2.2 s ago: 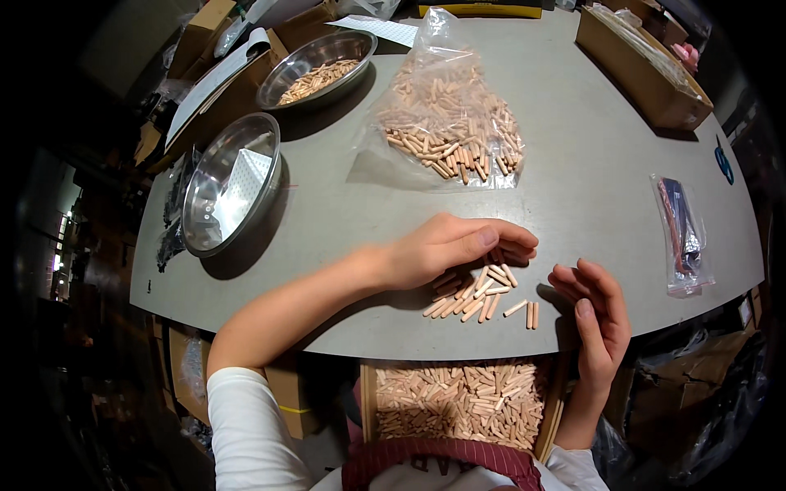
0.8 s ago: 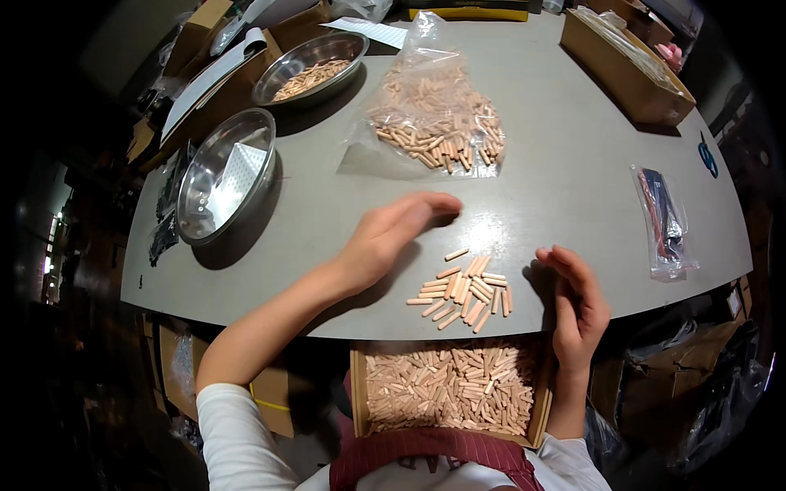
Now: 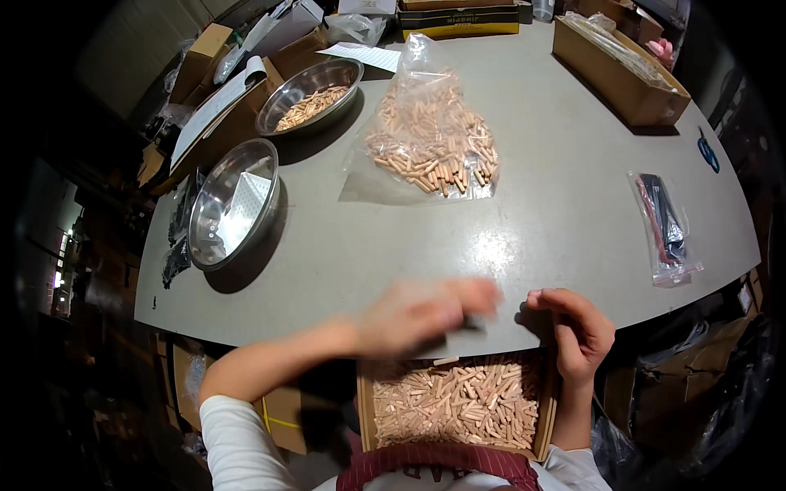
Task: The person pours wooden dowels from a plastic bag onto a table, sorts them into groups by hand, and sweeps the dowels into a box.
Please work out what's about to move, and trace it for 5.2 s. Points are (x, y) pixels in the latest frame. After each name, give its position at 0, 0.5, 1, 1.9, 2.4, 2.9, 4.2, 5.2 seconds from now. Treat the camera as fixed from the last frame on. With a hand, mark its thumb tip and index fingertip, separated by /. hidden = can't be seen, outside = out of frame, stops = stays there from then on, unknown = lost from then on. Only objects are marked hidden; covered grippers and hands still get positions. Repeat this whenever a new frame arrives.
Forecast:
batch of wooden dowels: hidden hidden (450, 196) (430, 256) (440, 248) (451, 250) (456, 259) (451, 254)
left hand: (455, 306)/(486, 305) (455, 119)/(447, 101) (464, 188)/(454, 163) (418, 334)/(389, 256) (436, 323)/(419, 240) (440, 320)/(431, 235) (424, 349)/(410, 264) (412, 320)/(379, 233)
right hand: (558, 321)/(545, 295) (561, 306)/(565, 273) (557, 304)/(559, 271) (459, 350)/(486, 261) (455, 339)/(471, 253) (464, 327)/(480, 244) (513, 336)/(547, 262) (523, 305)/(558, 227)

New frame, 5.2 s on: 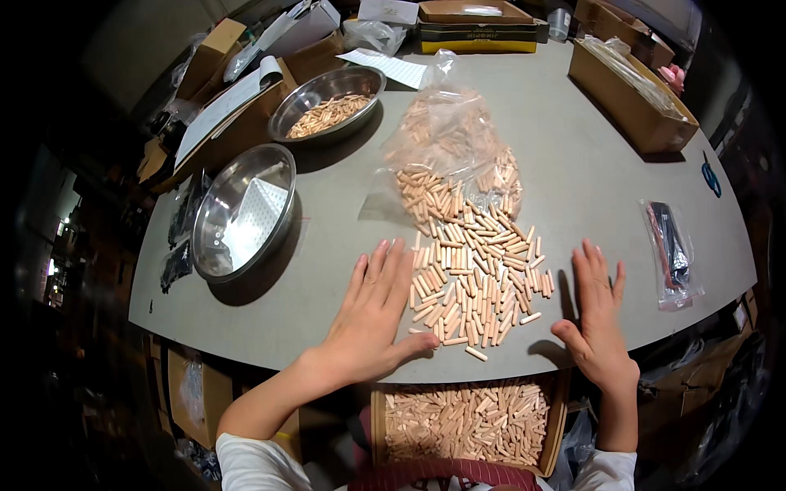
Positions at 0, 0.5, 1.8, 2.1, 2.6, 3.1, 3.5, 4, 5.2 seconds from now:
left hand: (433, 340)/(404, 252) (418, 361)/(382, 272) unknown
right hand: (542, 328)/(579, 253) (556, 333)/(597, 267) (511, 397)/(525, 315) (553, 317)/(565, 260) (579, 309)/(574, 277) (560, 346)/(539, 326) (554, 336)/(522, 305) (585, 326)/(567, 281) (519, 370)/(508, 327)

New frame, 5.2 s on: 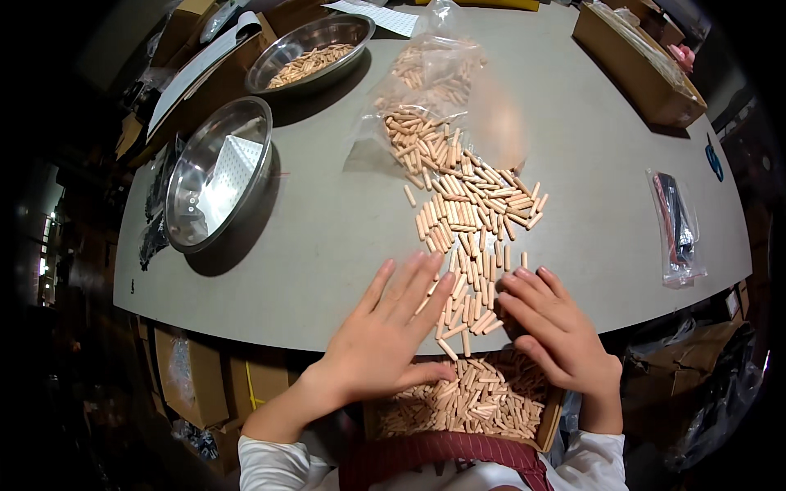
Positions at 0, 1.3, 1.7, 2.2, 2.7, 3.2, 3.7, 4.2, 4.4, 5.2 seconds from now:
batch of wooden dowels: (469, 252) (470, 263) (470, 263) (470, 263) (470, 263) (467, 261) (469, 268) (471, 266) (475, 224) (482, 296)
left hand: (454, 375)/(444, 274) (435, 365)/(420, 256) (436, 367)/(414, 253) (436, 365)/(417, 256) (440, 362)/(417, 257) (439, 362)/(418, 258) (437, 365)/(443, 284) (433, 358)/(451, 298) (417, 400)/(459, 350) (453, 374)/(452, 270)
right hand: (519, 340)/(507, 294) (533, 347)/(536, 329) (517, 357)/(519, 346) (536, 337)/(538, 316) (569, 320)/(567, 269) (550, 348)/(528, 314) (543, 331)/(516, 297) (525, 348)/(499, 316) (554, 348)/(526, 330) (516, 359)/(531, 273)

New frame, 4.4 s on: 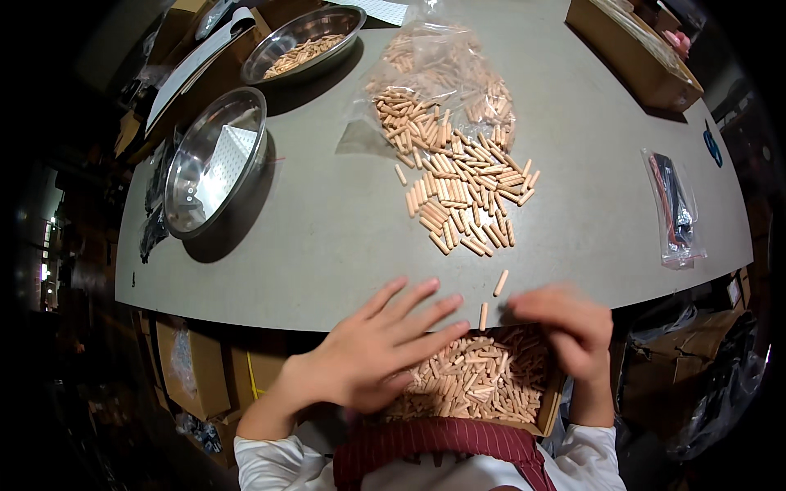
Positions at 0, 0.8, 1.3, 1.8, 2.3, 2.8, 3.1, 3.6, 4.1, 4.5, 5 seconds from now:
batch of wooden dowels: (467, 203) (475, 273) (466, 280) (472, 282) (473, 293) (473, 289) (476, 171) (482, 171) (464, 244) (455, 250) (482, 248)
left hand: (413, 382)/(455, 330) (449, 354)/(445, 249) (430, 359)/(415, 256) (461, 327)/(460, 222) (433, 358)/(432, 266) (462, 316)/(467, 221) (444, 372)/(468, 299) (490, 191)/(481, 133) (448, 331)/(442, 240) (456, 320)/(446, 227) (463, 262)/(478, 196)
right hand: (550, 327)/(521, 308) (511, 338)/(525, 250) (558, 314)/(526, 275) (524, 275)/(510, 212) (557, 310)/(527, 264) (525, 285)/(503, 216) (538, 339)/(516, 289) (508, 197)/(503, 143) (486, 341)/(501, 253) (472, 316)/(475, 232) (537, 249)/(528, 192)

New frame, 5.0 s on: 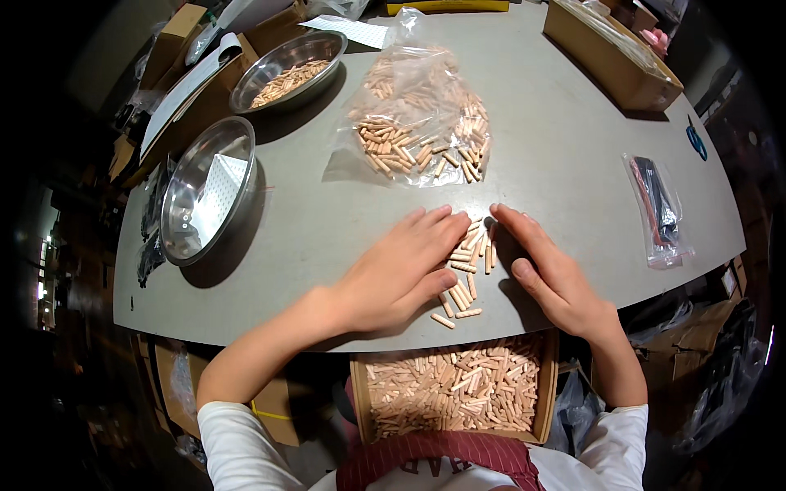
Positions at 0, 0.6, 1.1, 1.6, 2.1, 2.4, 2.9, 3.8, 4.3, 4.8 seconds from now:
batch of wooden dowels: (464, 264) (441, 270) (447, 275) (453, 289) (452, 298) (454, 295) (454, 295) (454, 295) (454, 295) (444, 292)
single wooden dowel: hidden hidden hidden hidden hidden (407, 309) (377, 266) (360, 256) (434, 268) (360, 247)
left hand: (447, 278)/(458, 214) (391, 336)/(385, 263) (414, 266)/(420, 203) (393, 232)/(416, 193) (403, 284)/(414, 239) (411, 318)/(400, 294) (388, 274)/(389, 276) (348, 240)/(352, 234) (436, 281)/(427, 271) (356, 249)/(352, 246)
right hand: (518, 261)/(507, 206) (535, 306)/(499, 250) (513, 263)/(497, 190) (514, 258)/(498, 196) (506, 293)/(488, 233) (507, 289)/(493, 238) (508, 284)/(491, 233) (529, 266)/(523, 213) (521, 274)/(511, 229) (479, 287)/(462, 238)

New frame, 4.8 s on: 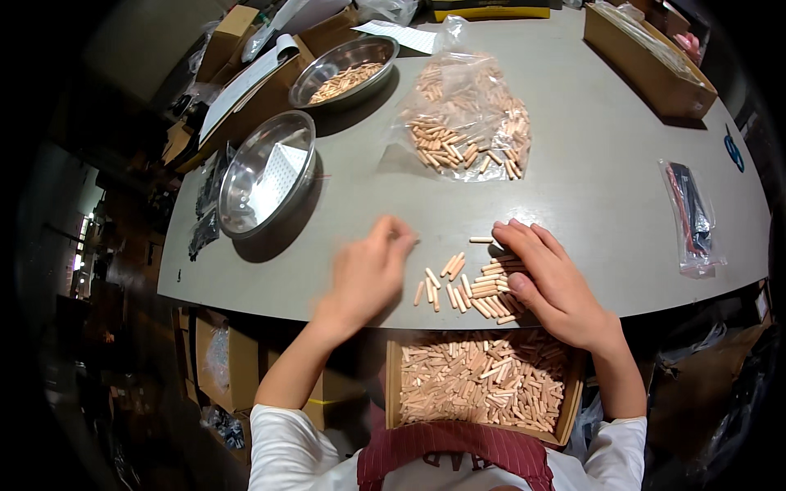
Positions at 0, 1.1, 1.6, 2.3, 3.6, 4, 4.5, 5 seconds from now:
heap of wooden dowels: hidden hidden hidden (470, 147) (460, 226) (462, 232) (473, 233) (463, 230)
single wooden dowel: (409, 236) (469, 310) hidden hidden hidden hidden hidden hidden
left hand: (405, 237)/(401, 234) (477, 315)/(472, 310) (462, 176)/(459, 182) (452, 112)/(449, 99) (464, 305)/(456, 231) (469, 294)/(452, 211) (476, 210)/(482, 196) (366, 115)/(362, 84)
right hand: (516, 279)/(503, 231) (485, 317)/(483, 305) (525, 205)/(517, 200) (536, 188)/(527, 171) (479, 319)/(488, 244) (479, 310)/(490, 226) (508, 285)/(525, 214) (553, 256)/(555, 205)

